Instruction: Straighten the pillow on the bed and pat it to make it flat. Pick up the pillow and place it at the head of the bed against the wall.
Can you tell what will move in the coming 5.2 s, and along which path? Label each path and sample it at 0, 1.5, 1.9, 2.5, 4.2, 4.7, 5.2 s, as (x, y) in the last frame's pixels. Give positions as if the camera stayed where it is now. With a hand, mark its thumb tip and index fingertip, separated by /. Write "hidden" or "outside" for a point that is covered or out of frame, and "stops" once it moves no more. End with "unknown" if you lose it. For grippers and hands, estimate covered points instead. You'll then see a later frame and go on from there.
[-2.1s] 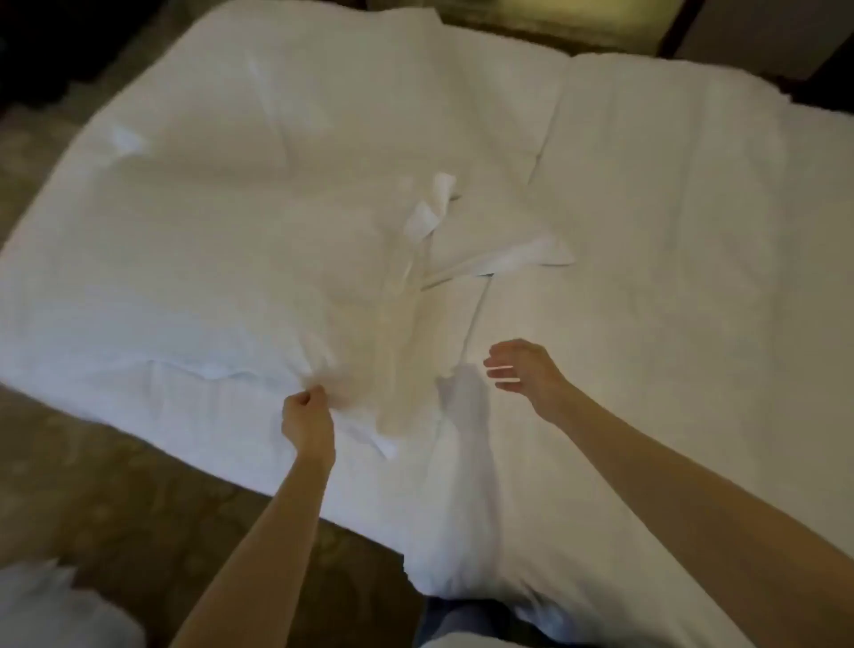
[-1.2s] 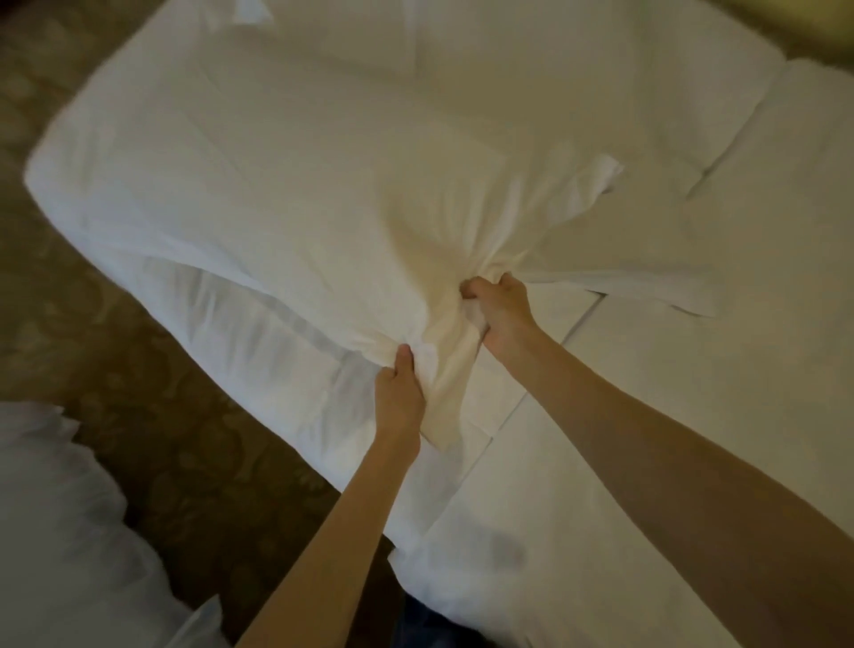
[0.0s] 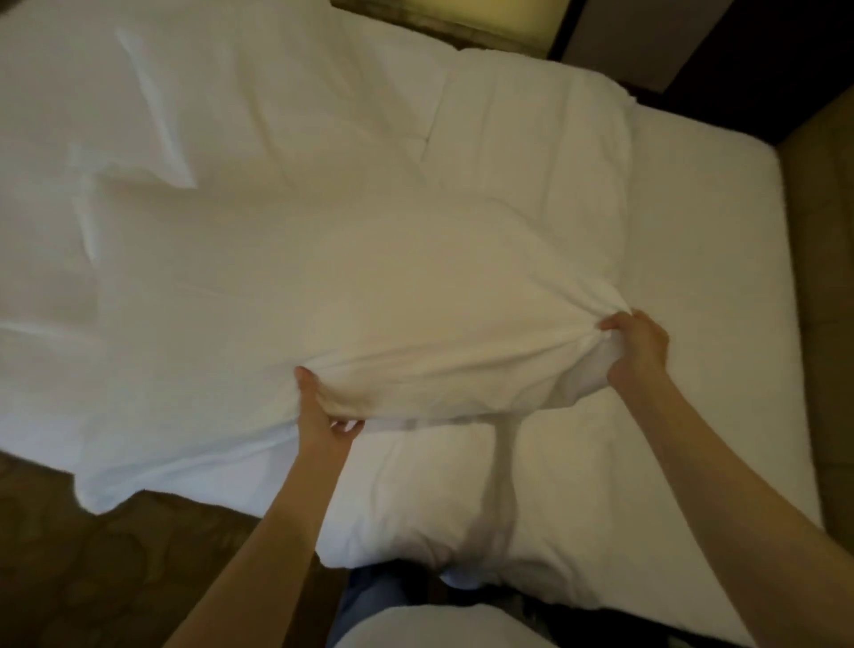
white pillow: (327, 307) (318, 316) (440, 272) (569, 317) outside (805, 192) (838, 201)
right hand: (597, 328)/(611, 319) (344, 201)/(377, 226) (556, 215)/(576, 245) (693, 341)/(670, 358) outside outside outside

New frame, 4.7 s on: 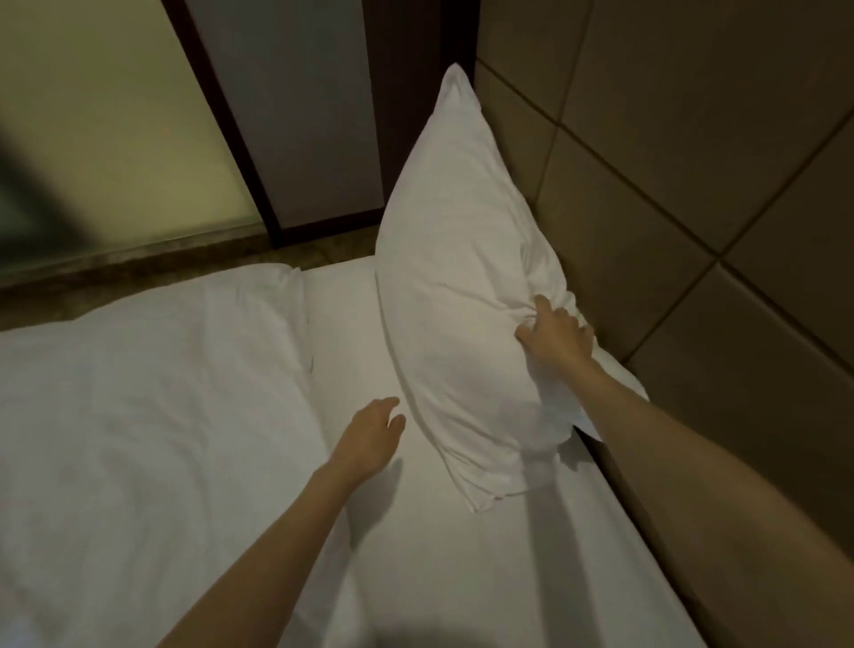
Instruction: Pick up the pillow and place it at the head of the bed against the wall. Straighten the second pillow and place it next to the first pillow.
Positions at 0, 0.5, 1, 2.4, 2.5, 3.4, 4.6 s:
white pillow: (470, 301) (494, 305) (491, 302) (498, 312) (482, 292) stops
left hand: (401, 416)/(395, 399) (511, 387)/(476, 329) (459, 337)/(449, 308) (405, 463)/(423, 455) (376, 481)/(398, 474) outside outside
right hand: (523, 330)/(540, 305) (562, 297)/(582, 282) (561, 271)/(565, 238) (570, 406)/(576, 395) (545, 430)/(548, 410) outside outside

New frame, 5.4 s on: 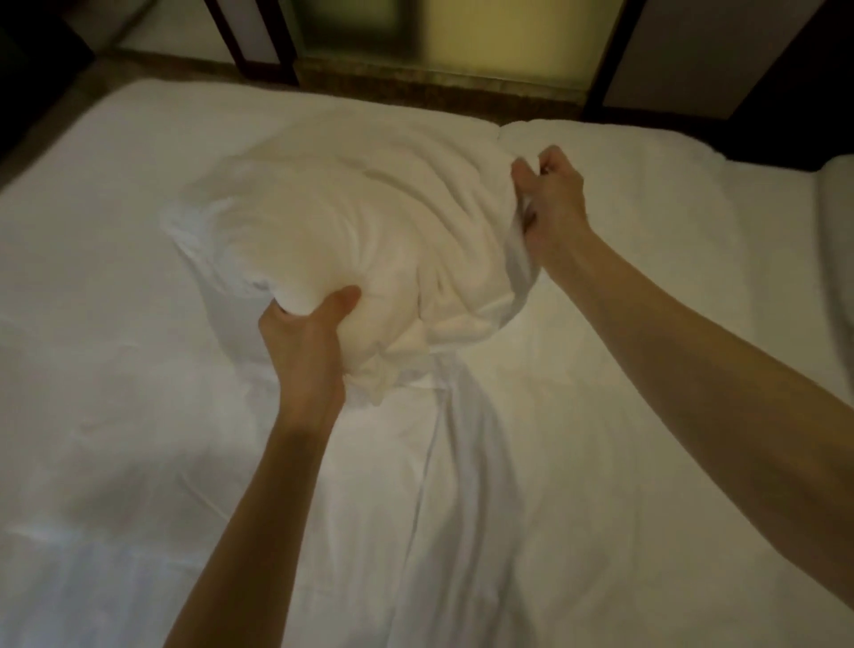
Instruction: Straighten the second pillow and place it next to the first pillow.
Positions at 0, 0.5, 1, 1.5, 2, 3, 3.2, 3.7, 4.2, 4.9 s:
white pillow: (367, 240) (755, 338) (807, 486) (684, 432) (620, 385) outside outside outside outside outside
left hand: (363, 290)/(325, 258) outside outside (686, 544)/(636, 542) (549, 416)/(501, 449) (801, 505)/outside outside outside outside outside
right hand: (511, 167)/(540, 178) outside outside outside/(843, 421) (727, 322)/(750, 318) outside outside outside outside outside

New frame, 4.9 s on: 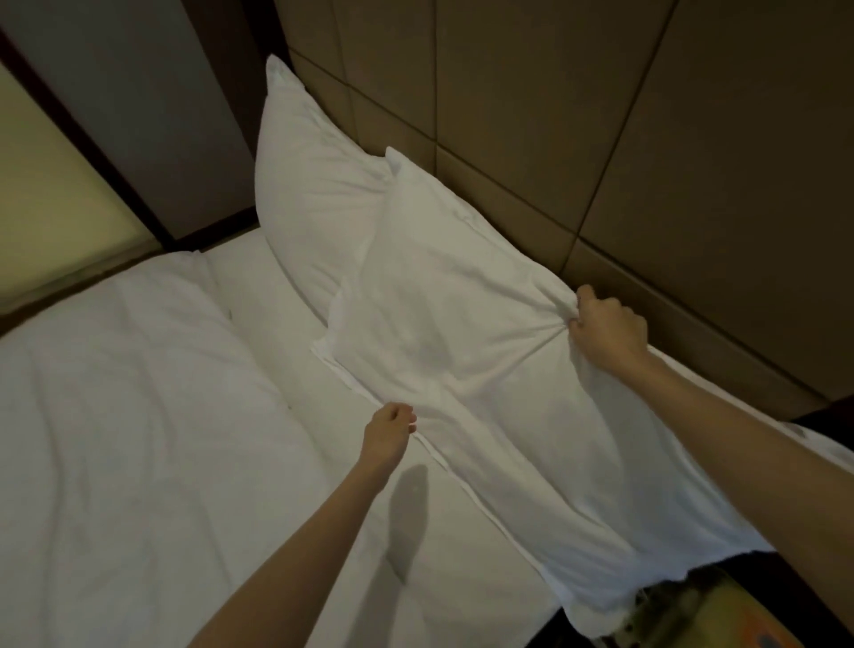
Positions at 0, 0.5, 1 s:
left hand: (405, 411)/(417, 414) (348, 426)/(363, 421) (295, 424)/(314, 416)
right hand: (580, 320)/(588, 311) (536, 364)/(527, 332) (528, 350)/(534, 325)

